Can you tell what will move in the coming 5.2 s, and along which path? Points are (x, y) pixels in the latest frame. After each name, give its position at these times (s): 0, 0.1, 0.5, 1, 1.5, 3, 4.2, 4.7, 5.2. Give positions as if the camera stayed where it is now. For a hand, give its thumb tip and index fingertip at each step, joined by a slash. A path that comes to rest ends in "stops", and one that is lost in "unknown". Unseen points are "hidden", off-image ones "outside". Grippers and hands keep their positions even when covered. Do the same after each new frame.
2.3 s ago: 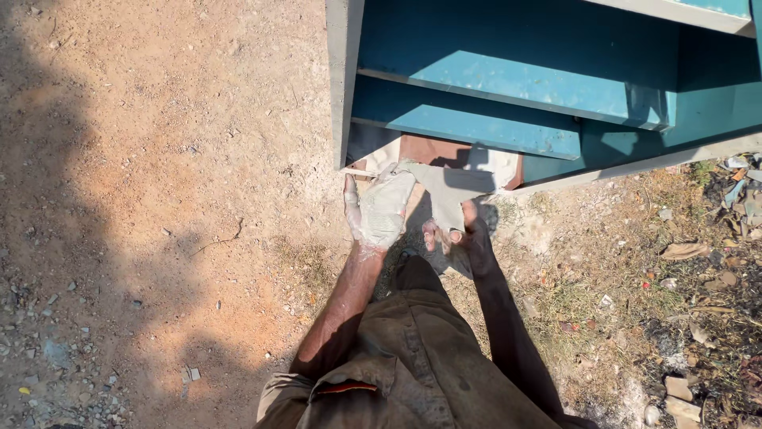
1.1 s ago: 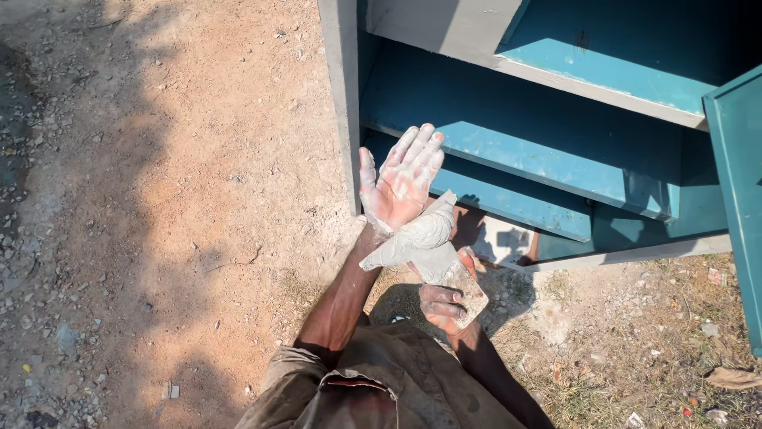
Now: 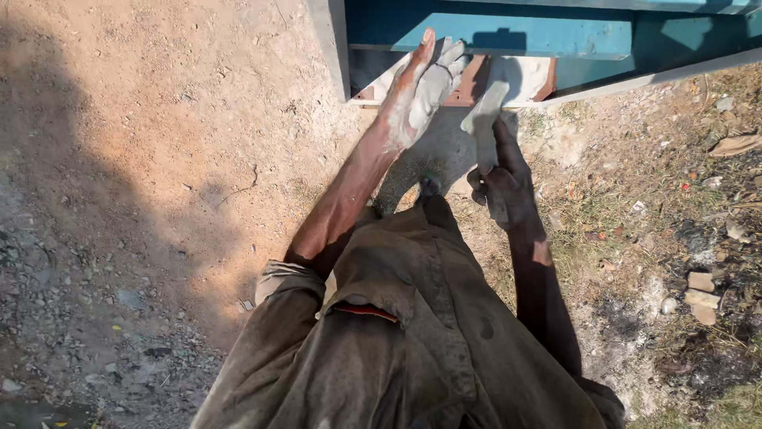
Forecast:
T-shaped putty scraper: (485, 125) (452, 126) outside outside outside outside outside outside outside
lump of grey putty: (430, 93) (437, 109) (401, 104) (349, 160) (346, 159) (368, 153) (375, 146) (381, 148) (410, 125)
left hand: (417, 46)/(445, 40) (433, 38)/(464, 51) (392, 46)/(424, 62) (337, 118)/(369, 124) (332, 118)/(362, 125) (357, 112)/(387, 119) (365, 104)/(395, 111) (371, 105)/(400, 113) (402, 73)/(426, 72)
right hand: (488, 173)/(496, 124) (463, 193)/(462, 140) (629, 76)/(620, 19) outside outside outside outside outside outside

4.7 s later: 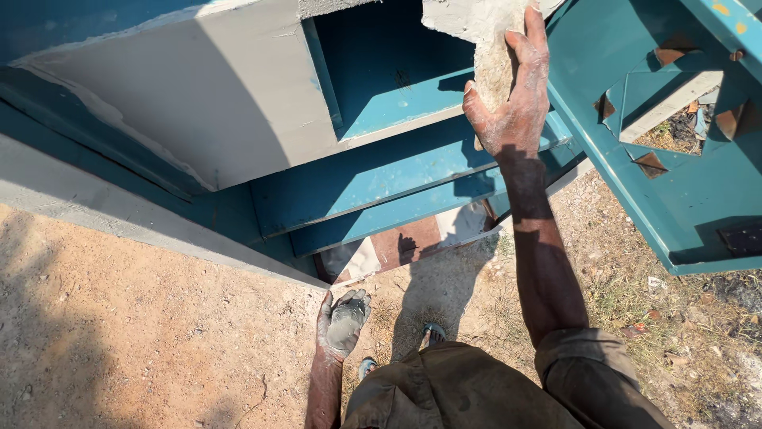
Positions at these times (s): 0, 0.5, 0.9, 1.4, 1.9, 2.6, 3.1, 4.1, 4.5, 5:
T-shaped putty scraper: (492, 30) (486, 56) (455, 212) (453, 231) (535, 65) (505, 36) (496, 11) (469, 192) (405, 270) (361, 90)
lump of grey putty: (345, 325) (355, 301) (382, 240) (402, 226) (368, 259) (344, 328) (350, 329) (370, 250) (362, 264) (362, 289)
left hand: (327, 293)/(353, 290) (332, 267)/(355, 257) (340, 208)/(389, 185) (382, 198)/(408, 187) (352, 224)/(379, 223) (325, 295)/(349, 293) (332, 298)/(354, 296) (320, 230)/(368, 197) (316, 248)/(351, 213) (327, 266)/(360, 244)
right hand: (469, 83)/(514, 37) (465, 116)/(504, 65) (463, 254)/(430, 230) (461, 274)/(454, 235) (504, 131)/(554, 83) (473, 90)/(527, 47) (465, 65)/(518, 8) (509, 214)/(466, 209) (419, 306)/(404, 262) (417, 116)/(373, 86)

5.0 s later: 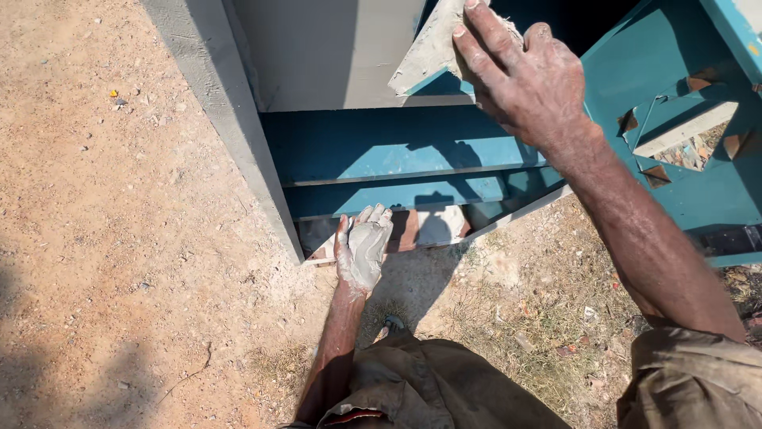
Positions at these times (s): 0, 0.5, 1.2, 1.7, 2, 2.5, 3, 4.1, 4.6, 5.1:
T-shaped putty scraper: (445, 42) (508, 25) (619, 110) (430, 232) (477, 108) (440, 19) (609, 39) (643, 41) (526, 11) (440, 187)
lump of grey putty: (367, 248) (382, 248) (419, 212) (397, 218) (361, 224) (392, 242) (401, 231) (390, 226) (374, 248) (366, 218)
left hand: (341, 218)/(371, 207) (363, 219)/(388, 210) (403, 177)/(425, 164) (362, 192)/(395, 165) (320, 199)/(362, 176) (362, 213)/(392, 201) (378, 200)/(406, 192) (358, 193)/(395, 178) (345, 222)/(375, 203) (307, 186)/(369, 148)
right hand: (482, 82)/(465, 37) (549, 64)/(533, 20) (621, 161)/(614, 115) (436, 278)/(433, 235) (482, 165)/(484, 110) (498, 40)/(462, 25) (598, 89)/(628, 35) (647, 107)/(679, 37) (576, 74)/outside (468, 206)/(428, 191)

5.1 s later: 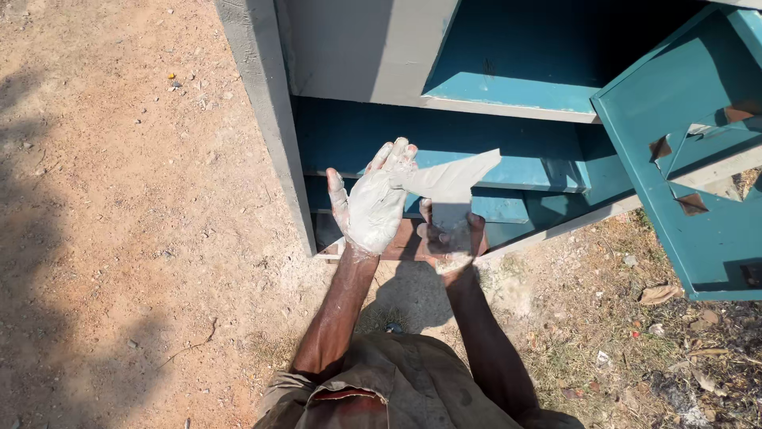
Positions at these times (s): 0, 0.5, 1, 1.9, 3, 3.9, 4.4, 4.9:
T-shaped putty scraper: (450, 191) (453, 81) (458, 41) (400, 277) (430, 162) (461, 172) (445, 167) (430, 158)
lump of grey putty: (374, 209) (340, 237) (299, 260) (410, 221) (280, 332) (291, 330) (297, 327) (299, 330)
left hand: (322, 169)/(386, 143) (311, 195)/(362, 190) (268, 222)/(318, 214) (396, 178)/(425, 197) (264, 299)/(293, 303) (281, 295)/(307, 303) stops
right hand: (475, 213)/(438, 192) (422, 117)/(460, 82) (464, 37)/(490, 17) (415, 308)/(408, 278) (411, 180)/(443, 162) (446, 174)/(486, 161) (427, 177)/(465, 162) (418, 169)/(450, 154)

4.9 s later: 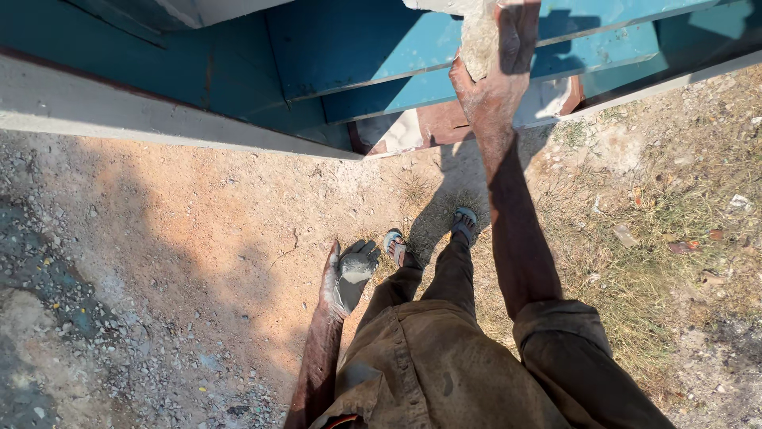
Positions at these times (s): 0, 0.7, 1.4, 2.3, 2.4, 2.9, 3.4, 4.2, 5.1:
T-shaped putty scraper: (479, 21) outside outside outside outside outside outside (516, 167) (674, 27)
lump of grey putty: (355, 272) (363, 264) (372, 256) (374, 258) (375, 259) (384, 251) (390, 249) (418, 183) (376, 243)
left hand: (332, 243)/(363, 241) (347, 230)/(377, 232) (357, 222)/(384, 225) (361, 224)/(388, 229) (362, 223)/(389, 228) (370, 218)/(397, 224) (374, 216)/(401, 220) (371, 147)/(429, 122) (338, 220)/(374, 195)
right hand: (462, 44)/(514, 8) (538, 26)/outside (546, 29)/outside unknown

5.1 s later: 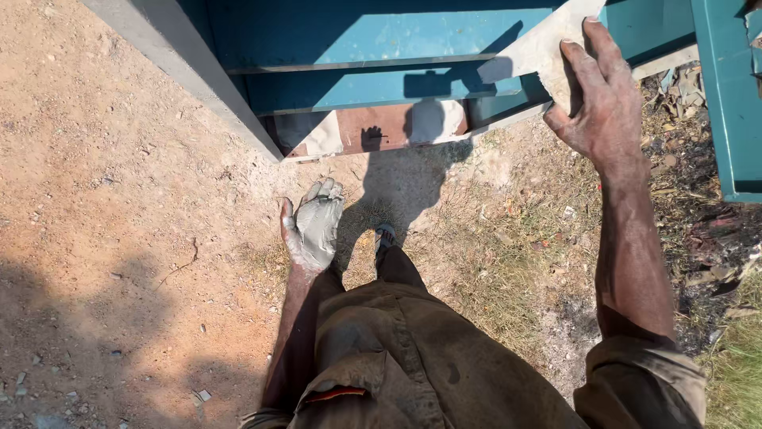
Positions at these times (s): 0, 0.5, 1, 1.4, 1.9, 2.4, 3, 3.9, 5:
T-shaped putty scraper: (550, 54) (508, 23) (472, 130) (500, 112) (391, 16) (475, 5) (527, 86) (518, 102) (374, 18)
lump of grey putty: (317, 226) (334, 233) (356, 191) (352, 195) (331, 251) (346, 232) (387, 193) (361, 196) (307, 233)
left hand: (279, 201)/(314, 179) (298, 215)/(326, 194) (302, 177)/(351, 130) (302, 175)/(353, 143) (293, 235)/(327, 209) (311, 211)/(347, 194) (357, 166)/(390, 150) (324, 171)/(364, 152) (270, 212)/(303, 193)
right hand: (551, 110)/(570, 56) (543, 72)/(525, 6) (508, 155)/(481, 136) (503, 139)/(496, 100) (445, 28)/(414, 10) (520, 28)/(497, 0) (522, 135)/(542, 86) (523, 117)/(519, 100) (374, 67)/(394, 35)

